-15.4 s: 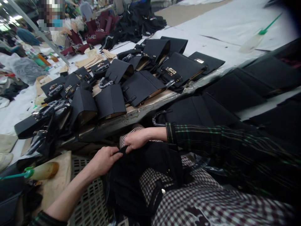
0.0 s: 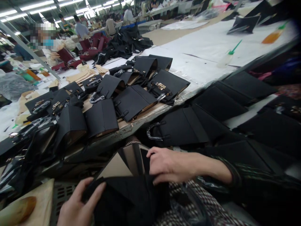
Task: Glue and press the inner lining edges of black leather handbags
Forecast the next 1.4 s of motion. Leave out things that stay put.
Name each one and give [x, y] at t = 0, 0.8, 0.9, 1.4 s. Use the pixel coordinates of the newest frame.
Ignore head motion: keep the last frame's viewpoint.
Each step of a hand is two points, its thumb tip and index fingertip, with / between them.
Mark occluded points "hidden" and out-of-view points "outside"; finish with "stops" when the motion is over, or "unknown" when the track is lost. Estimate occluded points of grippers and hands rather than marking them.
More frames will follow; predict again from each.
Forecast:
black leather handbag: [132, 188] [145, 157] [144, 157] [143, 171]
left hand: [102, 183]/[97, 179] [125, 138]/[120, 140] [125, 138]/[120, 139] [123, 153]/[115, 140]
right hand: [156, 185]/[162, 182] [150, 136]/[151, 140] [151, 137]/[151, 141] [151, 151]/[146, 149]

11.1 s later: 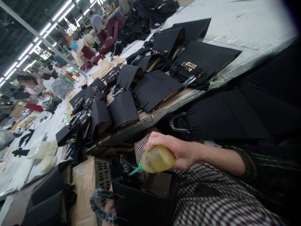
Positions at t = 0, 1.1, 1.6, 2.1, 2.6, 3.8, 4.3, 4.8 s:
black leather handbag: [143, 201] [144, 194] [139, 185] [144, 181] [146, 183] [150, 187] stops
yellow glue bottle with green nozzle: [156, 160] [168, 143] [170, 137] [172, 139] [166, 141] [179, 149] [178, 144] [173, 143]
left hand: [111, 187]/[116, 184] [119, 184]/[119, 180] [123, 175]/[118, 167] [136, 163]/[133, 155] [137, 162]/[138, 161] [136, 161]/[139, 163] [138, 162]/[143, 163] [137, 163]/[142, 163]
right hand: [161, 172]/[148, 150] [167, 149]/[165, 131] [168, 147]/[164, 126] [169, 148]/[166, 128] [164, 153]/[158, 133] [177, 161]/[169, 143] [174, 154]/[170, 135] [169, 154]/[166, 134]

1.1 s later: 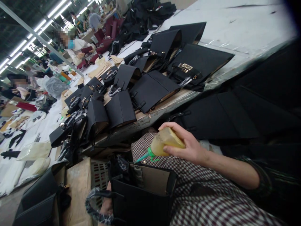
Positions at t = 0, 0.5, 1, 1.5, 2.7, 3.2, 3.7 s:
black leather handbag: [140, 195] [135, 185] [141, 181] [143, 184] [147, 187] stops
yellow glue bottle with green nozzle: [165, 143] [166, 137] [169, 139] [162, 141] [175, 149] [174, 144] [169, 142]
left hand: [116, 185]/[116, 181] [119, 176]/[115, 167] [133, 163]/[130, 155] [133, 163]/[135, 161] [133, 161]/[136, 163] [135, 163]/[140, 163] [133, 163]/[139, 163]
right hand: [164, 149]/[161, 131] [164, 147]/[161, 125] [166, 148]/[163, 128] [161, 153]/[155, 133] [173, 160]/[166, 143] [170, 154]/[166, 135] [166, 154]/[163, 134]

